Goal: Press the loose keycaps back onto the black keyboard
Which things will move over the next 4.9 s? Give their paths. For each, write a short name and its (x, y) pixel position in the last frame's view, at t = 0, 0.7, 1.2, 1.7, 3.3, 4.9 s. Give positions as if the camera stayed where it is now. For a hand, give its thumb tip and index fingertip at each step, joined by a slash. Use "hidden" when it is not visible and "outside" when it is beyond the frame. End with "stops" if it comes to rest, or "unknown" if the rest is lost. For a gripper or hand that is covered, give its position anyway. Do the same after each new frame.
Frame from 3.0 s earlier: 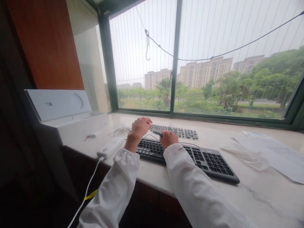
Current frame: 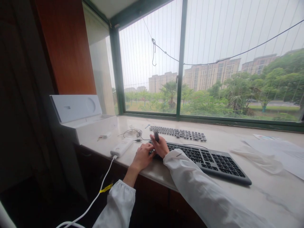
gray-handled prying tool: (157, 137) (153, 142) (158, 138) (155, 144) (155, 142) hidden
small black keycap: hidden hidden (150, 150) (148, 149) (147, 150) (156, 131)
left hand: (155, 152)/(157, 150) (154, 153)/(156, 150) (153, 150)/(153, 149) (149, 149)/(149, 148) (152, 149)/(150, 147) (157, 132)/(157, 131)
right hand: (151, 136)/(155, 143) (148, 141)/(152, 147) (159, 139)/(158, 140) (154, 149)/(156, 149) (152, 147)/(156, 149) unknown

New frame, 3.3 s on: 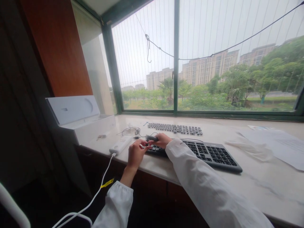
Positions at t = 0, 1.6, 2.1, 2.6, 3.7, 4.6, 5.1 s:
gray-handled prying tool: (152, 139) hidden hidden hidden (163, 128) (165, 127) (161, 127)
small black keycap: (144, 146) (154, 128) (153, 128) (153, 128) hidden hidden hidden
left hand: (149, 145)/(147, 144) (155, 129)/(155, 128) (155, 129)/(154, 127) (154, 128)/(153, 127) (157, 146)/(156, 147) (148, 145)/(152, 143) (149, 146)/(152, 145)

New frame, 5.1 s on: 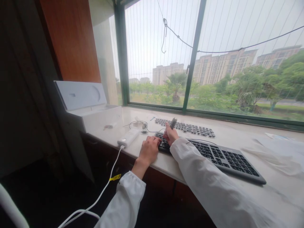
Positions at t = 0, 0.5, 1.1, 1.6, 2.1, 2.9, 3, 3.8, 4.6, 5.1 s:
gray-handled prying tool: (173, 124) (169, 125) (167, 125) (161, 128) (160, 129) (163, 129) (167, 126) (161, 135) stops
small black keycap: hidden hidden hidden (155, 143) (155, 142) (155, 142) (152, 141) (150, 138) (151, 138) (147, 131)
left hand: (159, 142)/(161, 142) (159, 143)/(161, 141) (159, 143)/(161, 142) (160, 143)/(161, 141) (161, 144)/(161, 141) (157, 141)/(158, 142) (156, 139)/(157, 141) (155, 138)/(155, 136) (156, 138)/(155, 135) (151, 131)/(151, 128)
right hand: (165, 121)/(169, 129) (162, 123)/(165, 130) (160, 124)/(162, 133) (156, 127)/(160, 135) (155, 129)/(159, 137) (157, 127)/(160, 136) (160, 124)/(162, 134) (158, 138)/(157, 135) (157, 137)/(156, 137) (165, 137)/(166, 135)

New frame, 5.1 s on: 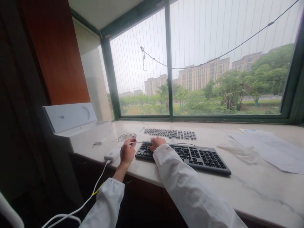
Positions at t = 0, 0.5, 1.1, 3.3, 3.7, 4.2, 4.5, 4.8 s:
gray-handled prying tool: (148, 143) (148, 145) (146, 144) (149, 134) (149, 134) (148, 134) (144, 135) (144, 136)
small black keycap: (133, 142) (145, 132) (148, 133) hidden hidden hidden hidden hidden
left hand: (136, 142)/(136, 139) (145, 132)/(146, 131) (147, 133)/(148, 133) (137, 153)/(144, 149) (137, 153)/(144, 149) (137, 153)/(143, 149) (138, 151)/(142, 150) (139, 151)/(142, 150)
right hand: (150, 146)/(152, 144) (150, 148)/(152, 144) (149, 148)/(151, 145) (142, 133)/(145, 140) (142, 133)/(146, 140) (140, 134)/(144, 140) (138, 135)/(141, 142) (138, 136)/(141, 143)

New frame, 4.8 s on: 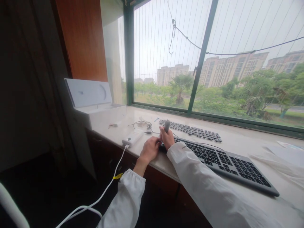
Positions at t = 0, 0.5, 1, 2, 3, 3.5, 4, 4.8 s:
gray-handled prying tool: (167, 127) (156, 133) (154, 136) (162, 131) stops
right hand: (160, 127)/(162, 135) (155, 136)/(156, 139) (155, 138)/(153, 140) (158, 132)/(162, 138) stops

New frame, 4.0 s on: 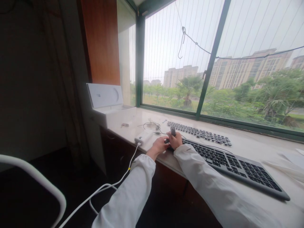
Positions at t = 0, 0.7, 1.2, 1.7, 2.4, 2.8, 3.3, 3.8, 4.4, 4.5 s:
gray-handled prying tool: (173, 132) (173, 131) (171, 130) (171, 131) (180, 138) (179, 144) (179, 141) (178, 145) stops
long black keycap: (167, 141) (167, 141) (166, 141) (167, 141) (167, 140) (166, 138) (168, 137) (170, 140) (174, 158) (174, 158)
right hand: (168, 132)/(171, 138) (168, 133)/(171, 139) (167, 131)/(170, 137) (167, 131)/(170, 138) (181, 139)/(179, 138) (183, 146)/(180, 143) (182, 143)/(178, 137) (181, 146)/(176, 141) (181, 148)/(178, 144) (183, 146)/(177, 142)

